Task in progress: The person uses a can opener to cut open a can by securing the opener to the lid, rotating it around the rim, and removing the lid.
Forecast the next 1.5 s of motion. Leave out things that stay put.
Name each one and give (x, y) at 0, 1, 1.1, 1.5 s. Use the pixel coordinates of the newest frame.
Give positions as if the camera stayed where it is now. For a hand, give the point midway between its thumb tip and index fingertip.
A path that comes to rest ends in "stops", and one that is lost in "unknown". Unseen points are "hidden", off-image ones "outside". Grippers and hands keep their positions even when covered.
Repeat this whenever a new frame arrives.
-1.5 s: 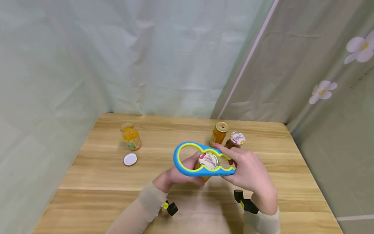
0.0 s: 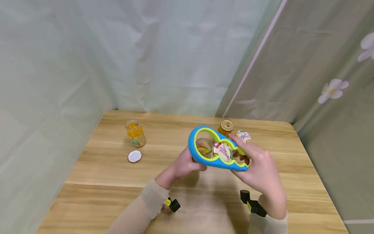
short glass jar of yellow fruit: (204, 148) (183, 140) (180, 138) (172, 132)
left hand: (203, 155) (181, 145) (177, 140) (168, 135)

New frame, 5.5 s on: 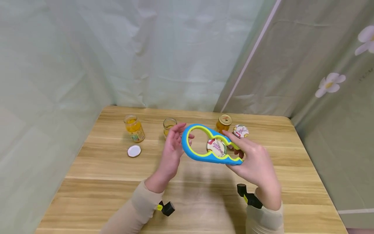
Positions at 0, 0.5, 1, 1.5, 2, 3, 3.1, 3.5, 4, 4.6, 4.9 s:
blue and green jar opener: (212, 145) (210, 147) (206, 150) (203, 153) (203, 159) (205, 160) (206, 159) (209, 156) (213, 153) (215, 149) (215, 149)
white patterned jar lid: (216, 148) (215, 150) (211, 152) (208, 155) (208, 160) (209, 159) (209, 159) (199, 154) (170, 146) (168, 153) (168, 152)
left hand: (181, 133) (192, 138) (199, 144) (200, 147) (199, 153) (203, 156) (203, 156) (197, 157) (169, 148) (165, 153) (165, 153)
right hand: (217, 147) (215, 149) (212, 151) (208, 152) (206, 154) (210, 155) (212, 155) (217, 151) (223, 149) stops

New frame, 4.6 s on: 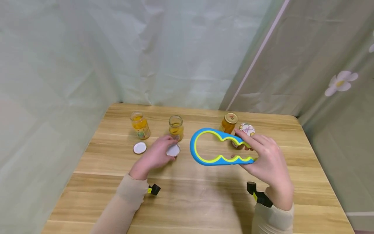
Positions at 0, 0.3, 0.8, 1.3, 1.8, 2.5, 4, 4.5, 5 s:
blue and green jar opener: (221, 148) (221, 148) (221, 148) (221, 148) (222, 148) (226, 145) (240, 140) (236, 140) (235, 141)
left hand: (170, 150) (170, 151) (169, 153) (169, 153) (168, 152) (169, 151) (213, 125) (217, 126) (223, 126)
right hand: (231, 147) (230, 147) (231, 147) (232, 147) (232, 147) (236, 145) (250, 141) (246, 142) (244, 143)

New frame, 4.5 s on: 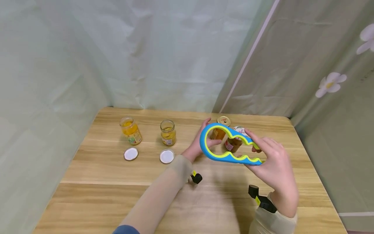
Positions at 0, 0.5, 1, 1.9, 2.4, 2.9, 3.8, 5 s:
blue and green jar opener: (229, 144) (229, 145) (227, 146) (228, 143) (220, 145) (216, 146) (214, 147) (210, 147)
tall glass jar of orange fruit: (220, 131) (220, 130) (220, 131) (212, 134) (202, 144) (203, 146) (210, 155) (206, 157)
gold jar lid: (224, 122) (223, 121) (224, 121) (214, 126) (204, 136) (206, 140) (217, 148) (213, 149)
left hand: (210, 129) (217, 129) (218, 129) (212, 133) (201, 139) (203, 146) (210, 153) (209, 157)
right hand: (239, 146) (237, 147) (233, 147) (236, 145) (226, 147) (224, 147) (220, 149) (216, 151)

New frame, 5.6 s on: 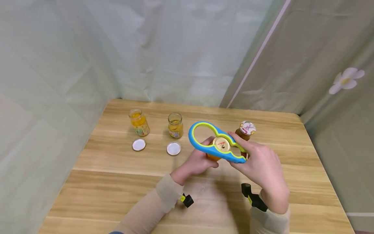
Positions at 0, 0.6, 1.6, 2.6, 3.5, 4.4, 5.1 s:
blue and green jar opener: (217, 142) (217, 145) (217, 153) (221, 147) (230, 138) (234, 136) (234, 136)
tall glass jar of orange fruit: (214, 153) (214, 155) (215, 163) (217, 160) (211, 143) (213, 126) (213, 126)
gold jar lid: (222, 145) (222, 147) (223, 156) (228, 150) (235, 141) (239, 139) (241, 139)
left hand: (215, 153) (213, 153) (214, 165) (215, 162) (210, 147) (208, 126) (209, 127)
right hand: (225, 146) (223, 148) (223, 155) (229, 149) (235, 143) (239, 141) (240, 141)

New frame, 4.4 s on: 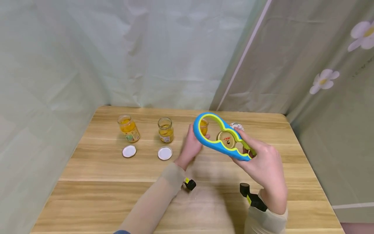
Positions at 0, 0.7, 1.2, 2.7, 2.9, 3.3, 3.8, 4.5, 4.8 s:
gold jar lid: (226, 140) (227, 140) (226, 142) (224, 143) (223, 143) (194, 162) (194, 162) (192, 161) (194, 158)
left hand: (199, 129) (199, 129) (200, 128) (188, 129) (186, 130) (181, 127) (192, 165) (188, 163) (191, 160)

